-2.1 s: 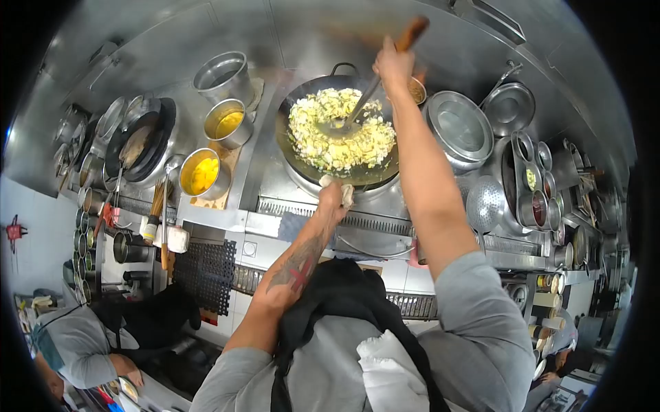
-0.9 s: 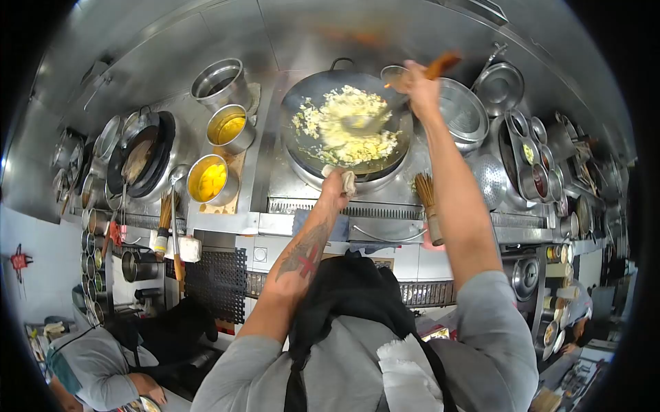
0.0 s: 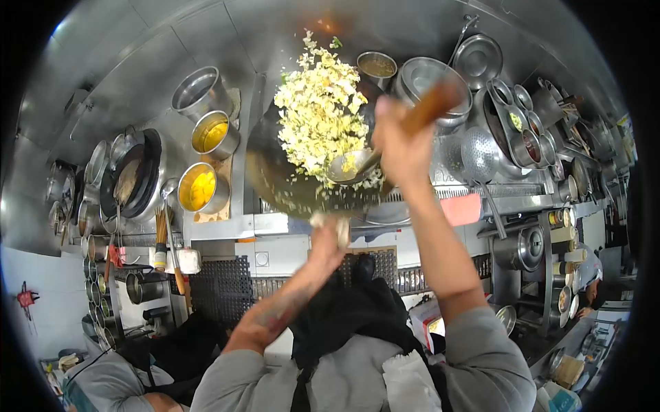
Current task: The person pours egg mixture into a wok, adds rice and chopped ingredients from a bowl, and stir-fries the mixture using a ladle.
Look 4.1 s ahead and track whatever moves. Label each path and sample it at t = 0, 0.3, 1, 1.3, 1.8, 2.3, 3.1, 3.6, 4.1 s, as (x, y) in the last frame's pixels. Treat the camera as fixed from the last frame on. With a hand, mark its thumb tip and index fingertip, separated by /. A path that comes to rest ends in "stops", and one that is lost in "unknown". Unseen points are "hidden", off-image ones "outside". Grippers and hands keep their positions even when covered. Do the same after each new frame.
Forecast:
large black wok: (318, 149) (325, 137) (324, 119) (326, 124) (324, 116) stops
metal ladle with wooden handle: (384, 147) (362, 167) (357, 107) (354, 21) (357, 64) (355, 59) (338, 97) (335, 95) (352, 97)
beige cloth: (334, 227) (335, 214) (340, 177) (338, 183) (312, 196) (314, 212) (303, 219) (295, 235) (289, 242)
left hand: (332, 214)/(336, 209) (338, 208)/(340, 207) (338, 172)/(342, 174) (335, 174)/(338, 173) (317, 185)/(321, 186) (315, 208)/(326, 200) (301, 214)/(313, 207) (294, 232)/(304, 224) (285, 239)/(295, 230)
right hand: (386, 102)/(381, 130) (368, 156)/(366, 179) (354, 56)/(352, 77) outside (353, 22)/(354, 36) (360, 20)/(359, 31) (334, 47)/(340, 64) (348, 43)/(354, 57) (356, 61)/(355, 77)

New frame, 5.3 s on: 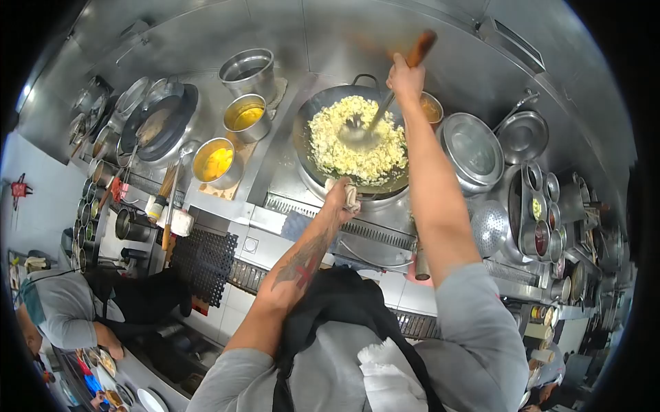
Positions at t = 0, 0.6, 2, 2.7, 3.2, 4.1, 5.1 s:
large black wok: (355, 139) (359, 141) (347, 160) (353, 144) (358, 137) stops
metal ladle with wooden handle: (388, 99) (417, 109) (369, 204) (374, 158) (408, 83) (376, 142) (456, 142)
beige cloth: (345, 194) (345, 194) (330, 236) (341, 200) (341, 194) (266, 275) (380, 292)
left hand: (347, 178)/(355, 186) (349, 185)/(353, 188) (333, 228)/(337, 228) (344, 192)/(347, 195) (344, 184)/(349, 189) (272, 265)/(278, 269) (382, 299)/(379, 291)
right hand: (394, 54)/(393, 68) (416, 64)/(419, 82) (375, 205)/(370, 221) (395, 106)/(387, 125) (429, 28)/(426, 48) (392, 112)/(391, 128) (451, 186)/(461, 166)

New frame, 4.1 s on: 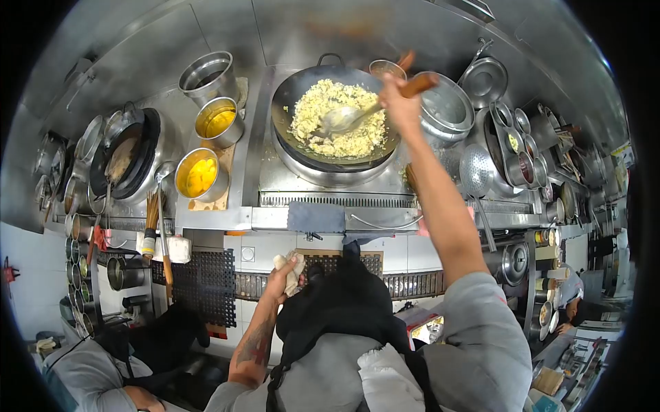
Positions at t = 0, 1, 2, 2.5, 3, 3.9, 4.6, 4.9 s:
metal ladle with wooden handle: (374, 107) (416, 98) (463, 104) (462, 127) (463, 78) (495, 155) (381, 166) (368, 116)
beige cloth: (291, 271) (397, 255) (261, 284) (255, 294) (255, 297) (319, 283) (340, 164) (337, 167)
left hand: (294, 259)/(300, 262) (402, 262)/(396, 256) (275, 289)/(269, 286) (265, 292)/(264, 292) (266, 296)/(265, 293) (328, 278)/(325, 273) (340, 155)/(343, 154) (340, 158)/(344, 157)
right hand: (384, 77)/(384, 92) (442, 136)/(445, 116) (471, 104)/(474, 105) (467, 128)/(468, 131) (467, 99)/(469, 102) (514, 189)/(513, 195) (395, 221)/(399, 214) (378, 147)/(382, 140)

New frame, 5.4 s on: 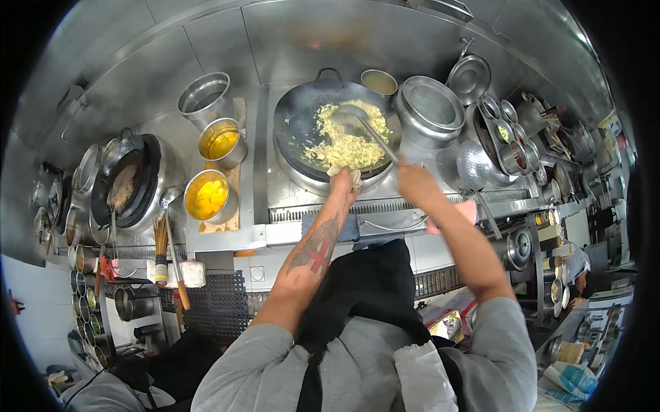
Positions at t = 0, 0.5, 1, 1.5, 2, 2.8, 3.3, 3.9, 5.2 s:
large black wok: (336, 128) (335, 126) (339, 148) (341, 133) (338, 126) (344, 124) stops
metal ladle with wooden handle: (382, 144) (432, 160) (402, 144) (412, 161) (394, 133) (385, 159) (394, 163) stops
beige cloth: (349, 176) (336, 175) (349, 220) (362, 183) (351, 176) (401, 261) (405, 260) (409, 261) (387, 274)
left hand: (349, 166)/(350, 166) (338, 170)/(340, 170) (351, 207)/(352, 203) (361, 177)/(365, 176) (348, 166)/(356, 169) (412, 254)/(409, 254) (407, 265)/(402, 255) (410, 268)/(407, 259) (392, 283)/(384, 273)
right hand: (404, 180)/(404, 156) (488, 205)/(478, 177) (453, 196)/(445, 174) (467, 189)/(454, 168) (429, 170)/(420, 167) (425, 191)/(411, 180) (469, 311)/(458, 316) (461, 362)/(441, 361) (451, 367)/(434, 366)

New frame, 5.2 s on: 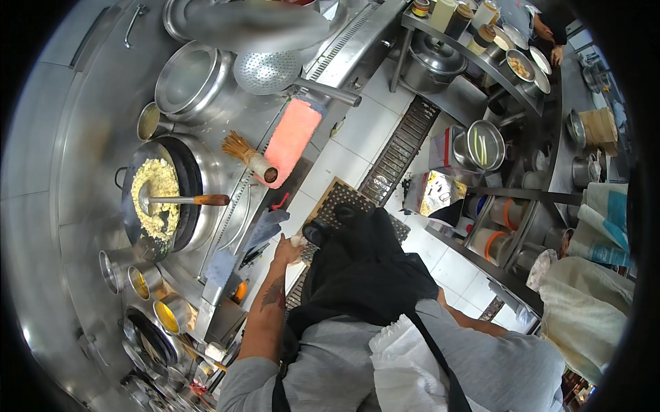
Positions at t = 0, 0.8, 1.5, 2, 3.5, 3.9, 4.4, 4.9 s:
large black wok: (152, 199) (152, 199) (152, 199) (148, 210) (148, 221) (145, 263) (147, 227) (133, 242)
metal ladle with wooden handle: (180, 200) (180, 200) (165, 206) (181, 209) (150, 225) (127, 240) (108, 222) (155, 215)
beige cloth: (297, 242) (293, 245) (212, 277) (181, 258) (185, 248) (184, 288) (182, 238) (187, 275)
left hand: (306, 246)/(298, 241) (302, 247)/(291, 247) (210, 281)/(215, 263) (171, 256)/(177, 246) (180, 245)/(180, 241) (173, 280)/(175, 276) (180, 239)/(182, 233) (179, 271)/(184, 264)
right hand: (436, 278)/(416, 287) (423, 256)/(409, 266) (186, 221)/(179, 207) (197, 245)/(199, 230) (151, 240)/(145, 229) (100, 283)/(93, 260) (127, 269)/(122, 250) (159, 232)/(158, 224)

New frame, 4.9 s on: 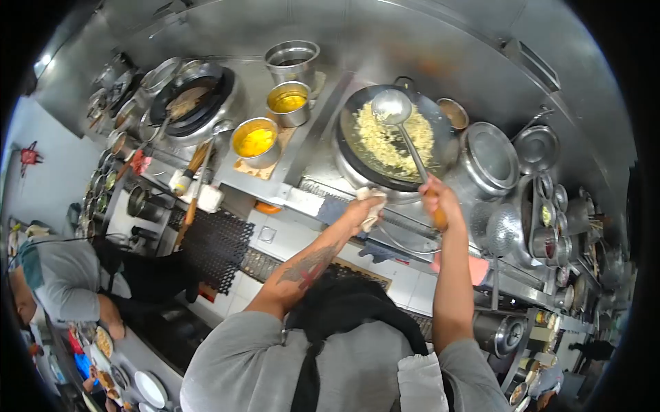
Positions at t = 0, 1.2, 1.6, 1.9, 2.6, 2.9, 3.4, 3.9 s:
large black wok: (399, 133) (394, 145) (378, 148) (387, 147) (397, 134) stops
metal ladle with wooden handle: (414, 154) (436, 157) (475, 210) (435, 164) (409, 154) (409, 163) (441, 141) (471, 184)
beige cloth: (371, 205) (375, 209) (388, 196) (382, 216) (366, 216) (368, 220) (382, 207) (380, 177)
left hand: (379, 197)/(381, 200) (382, 200)/(385, 195) (390, 182)/(394, 184) (391, 204)/(393, 200) (371, 208)/(379, 212) (369, 216)/(382, 214) (383, 186)/(396, 196) (385, 171)/(386, 174)
right hand: (426, 181)/(422, 171) (462, 213)/(462, 189) (522, 250)/(517, 220) (451, 222)/(459, 199) (428, 182)/(424, 168) (421, 190)/(423, 177) (435, 176)/(441, 158) (504, 241)/(500, 215)

